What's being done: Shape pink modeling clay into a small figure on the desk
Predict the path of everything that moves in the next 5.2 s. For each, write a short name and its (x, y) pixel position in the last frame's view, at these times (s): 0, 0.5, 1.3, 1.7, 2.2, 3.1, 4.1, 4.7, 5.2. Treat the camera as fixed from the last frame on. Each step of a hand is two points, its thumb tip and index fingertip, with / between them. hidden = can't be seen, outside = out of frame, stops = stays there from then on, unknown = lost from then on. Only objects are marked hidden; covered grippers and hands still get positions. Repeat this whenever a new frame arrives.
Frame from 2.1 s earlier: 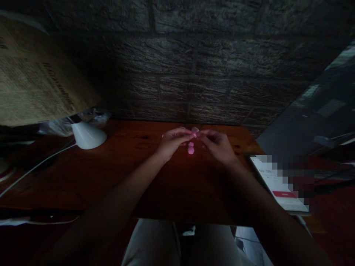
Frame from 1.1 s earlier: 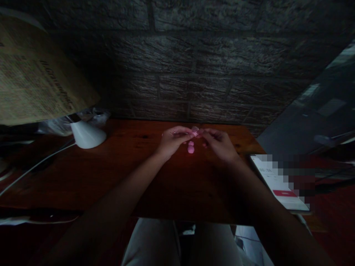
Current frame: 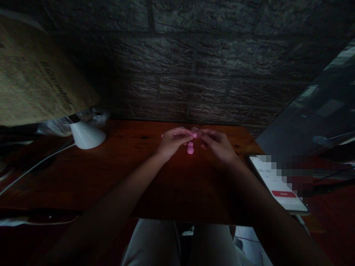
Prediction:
right hand: (196, 132)/(194, 134) (195, 135)/(195, 131) (196, 135)/(195, 132) (196, 134)/(199, 127) (195, 133)/(196, 129) (195, 133)/(194, 135) (196, 133)/(195, 136) stops

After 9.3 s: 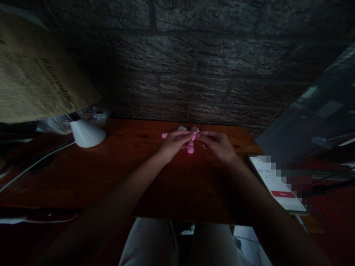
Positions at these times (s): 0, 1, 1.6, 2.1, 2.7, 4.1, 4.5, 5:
right hand: (195, 135)/(194, 138) (194, 136)/(193, 137) (193, 138)/(193, 131) (193, 137)/(194, 130) (194, 138)/(194, 130) (195, 136)/(196, 130) (193, 136)/(193, 133) (193, 137)/(193, 134)

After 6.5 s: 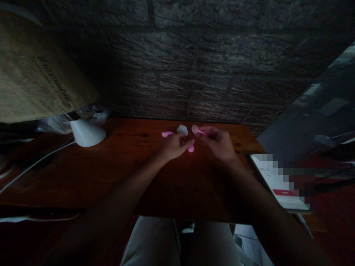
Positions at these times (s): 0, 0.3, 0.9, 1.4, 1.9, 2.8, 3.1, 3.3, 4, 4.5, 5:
pink clay figure: (191, 149) (194, 144) (191, 128) (192, 128) (192, 127) (191, 127) (190, 127) (190, 128) stops
left hand: (195, 140)/(189, 143) (194, 148)/(193, 150) (194, 134)/(189, 129) (196, 136)/(191, 133) (197, 136)/(191, 133) (195, 134)/(192, 131) (194, 134)/(191, 130) (194, 135)/(191, 129) (197, 137)/(193, 132) (197, 138)/(193, 134) (196, 135)/(194, 131)
right hand: (197, 133)/(197, 130) (198, 133)/(198, 130) (197, 131)/(195, 131) (197, 131)/(194, 132) (196, 132)/(194, 132) (207, 118)/(198, 128) (203, 124)/(198, 128) (199, 130)/(196, 130) (195, 133)/(195, 135) (194, 134)/(194, 136) (202, 125)/(197, 131)

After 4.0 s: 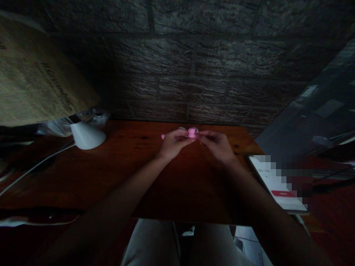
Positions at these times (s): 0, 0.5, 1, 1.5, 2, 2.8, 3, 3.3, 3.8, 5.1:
right hand: (194, 136)/(194, 138) (193, 137)/(193, 139) (201, 129)/(197, 135) (197, 133)/(196, 134) (196, 137)/(195, 135) (201, 130)/(199, 131) (199, 133)/(197, 130) stops

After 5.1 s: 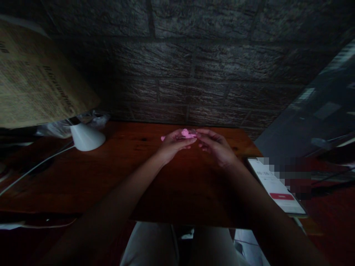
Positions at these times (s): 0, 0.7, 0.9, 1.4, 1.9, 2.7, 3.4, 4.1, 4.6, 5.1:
small pink clay piece: (193, 136) (196, 136) (194, 138) (193, 138) (197, 134) (196, 138) (198, 141) (195, 148) stops
pink clay figure: (186, 134) (189, 131) (188, 134) (188, 134) (190, 131) (190, 134) (192, 137) (189, 145) (188, 150) (189, 151)
oblong pink clay lump: (163, 138) (163, 138) (163, 138) (163, 138) (163, 138) (163, 138) (163, 138) (172, 136) (177, 135) (183, 136)
left hand: (196, 141)/(191, 133) (192, 136)/(192, 133) (192, 135)/(192, 134) (190, 134)/(191, 135) (191, 135)/(191, 131) (191, 137)/(190, 134) (190, 139)/(191, 141) (179, 139)/(180, 139) (186, 135)/(185, 131) (191, 140)/(189, 134)
right hand: (196, 135)/(196, 131) (191, 142)/(191, 137) (190, 142)/(190, 138) (189, 143)/(189, 138) (191, 140)/(191, 136) (190, 145)/(190, 136) (187, 145)/(188, 142) (187, 155)/(190, 155) (187, 158)/(186, 154) (196, 144)/(195, 142)

